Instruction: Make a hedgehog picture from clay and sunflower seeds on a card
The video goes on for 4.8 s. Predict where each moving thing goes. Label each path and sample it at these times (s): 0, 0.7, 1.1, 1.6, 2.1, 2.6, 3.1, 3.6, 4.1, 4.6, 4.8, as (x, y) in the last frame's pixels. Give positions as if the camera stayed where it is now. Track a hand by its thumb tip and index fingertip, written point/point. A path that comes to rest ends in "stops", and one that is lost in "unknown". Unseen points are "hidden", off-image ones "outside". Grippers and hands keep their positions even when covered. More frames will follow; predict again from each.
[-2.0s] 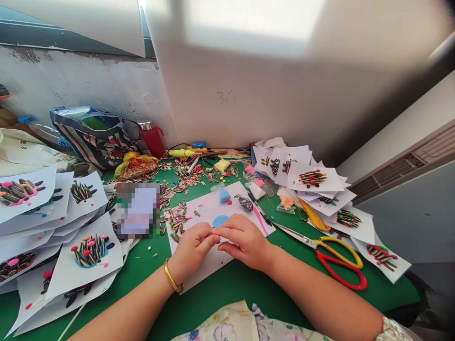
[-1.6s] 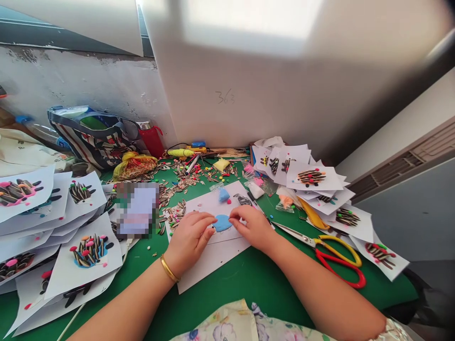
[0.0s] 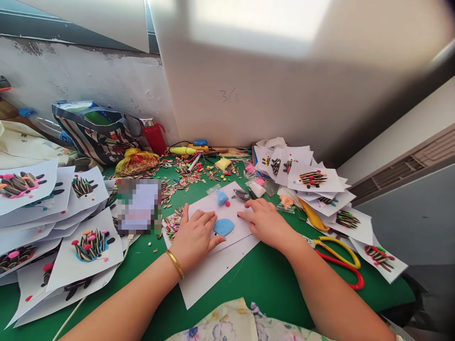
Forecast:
pink sculpting tool: hidden hidden hidden hidden hidden (254, 209) (248, 212) (239, 222) (242, 226) hidden hidden
right hand: (252, 222)/(236, 215) (253, 226)/(234, 216) (245, 222)/(236, 220) (242, 217)/(238, 218) (239, 212)/(231, 210) (257, 213)/(260, 214) (255, 215)/(255, 217) (246, 222)/(246, 224) (249, 227)/(249, 229) (243, 216)/(236, 212) (238, 217)/(235, 217)

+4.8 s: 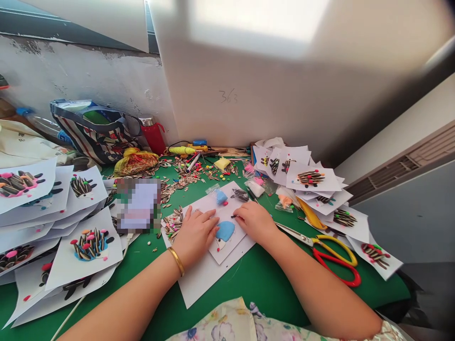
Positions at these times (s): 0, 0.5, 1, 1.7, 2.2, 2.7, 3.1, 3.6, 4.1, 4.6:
right hand: (236, 216)/(233, 216) (239, 215)/(237, 218) (243, 222)/(239, 224) (244, 224)/(236, 224) (250, 234)/(236, 222) (249, 236)/(235, 226) (248, 236)/(234, 224) (248, 236)/(234, 223) (248, 234)/(236, 220) (226, 212)/(232, 213)

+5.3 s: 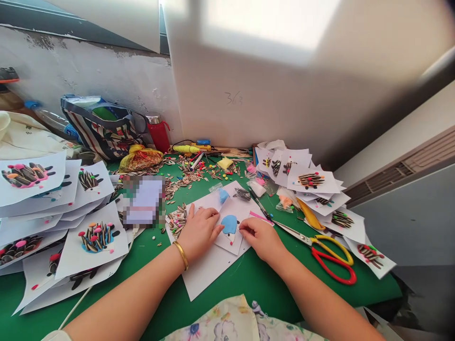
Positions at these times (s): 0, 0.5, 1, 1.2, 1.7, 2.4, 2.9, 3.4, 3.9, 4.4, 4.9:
pink sculpting tool: (261, 218) (261, 218) (261, 218) (261, 218) (261, 218) (261, 218) (261, 218) (252, 211) (245, 213) (239, 220) (242, 220)
left hand: (222, 226)/(222, 221) (222, 226)/(222, 221) (222, 226)/(222, 222) (222, 226)/(223, 222) (222, 226)/(223, 222) (222, 226)/(223, 221) (219, 226)/(221, 218) (222, 230)/(224, 218) (226, 234)/(226, 220) (233, 244)/(233, 225) (232, 245)/(233, 226)
right hand: (242, 231)/(239, 232) (239, 232)/(236, 230) (246, 239)/(236, 229) (244, 238)/(235, 230) (245, 239)/(236, 228) (247, 238)/(238, 224) (248, 229)/(243, 222) (262, 216)/(261, 216) (245, 212)/(242, 214) (246, 224)/(238, 220) (248, 224)/(240, 222)

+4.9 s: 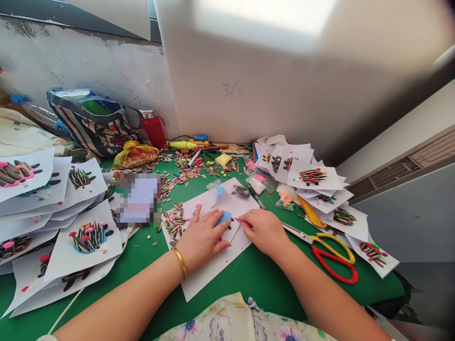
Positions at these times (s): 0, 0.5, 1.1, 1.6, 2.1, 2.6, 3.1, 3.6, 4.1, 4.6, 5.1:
pink sculpting tool: (238, 220) (237, 229) (239, 224) (239, 224) (239, 225) (239, 225) (239, 225) (239, 223) (238, 219) (237, 228) (235, 233)
left hand: (230, 244)/(231, 225) (231, 249)/(232, 233) stops
right hand: (247, 222)/(238, 220) (241, 229)/(235, 229) (245, 225)/(239, 224) (244, 225)/(239, 224) (245, 225)/(239, 225) (245, 225)/(239, 225) (244, 225)/(239, 226) (244, 224)/(238, 224) (244, 222)/(238, 221) (240, 229)/(235, 230) (240, 234)/(236, 237)

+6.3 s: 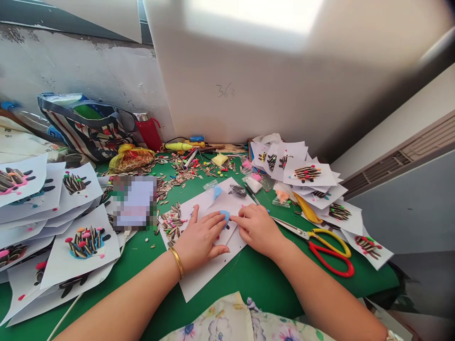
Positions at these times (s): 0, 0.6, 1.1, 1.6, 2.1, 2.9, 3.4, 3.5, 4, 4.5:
left hand: (231, 251)/(231, 223) (230, 251)/(230, 222) (230, 249)/(229, 223) (230, 249)/(229, 223) (229, 248)/(228, 222) (223, 241)/(223, 217) unknown
right hand: (242, 226)/(230, 219) (238, 229)/(226, 220) (233, 224)/(226, 213) (247, 207)/(246, 203) (249, 206)/(249, 209) (239, 220)/(237, 222) stops

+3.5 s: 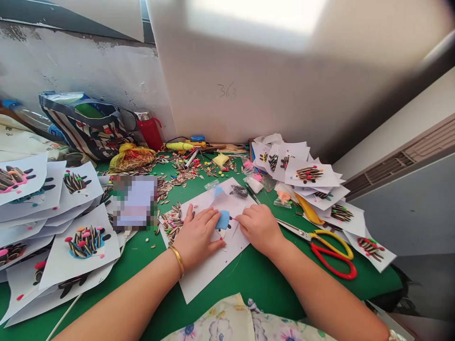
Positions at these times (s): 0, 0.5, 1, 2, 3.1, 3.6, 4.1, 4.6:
pink sculpting tool: hidden hidden hidden hidden hidden (258, 209) (269, 209) (269, 209)
right hand: (239, 219)/(238, 221) (237, 219)/(238, 222) (239, 219)/(237, 220) (239, 229)/(236, 231) (240, 228)/(236, 229) (265, 204)/(259, 205) (242, 220)/(230, 212) (240, 222)/(225, 213)

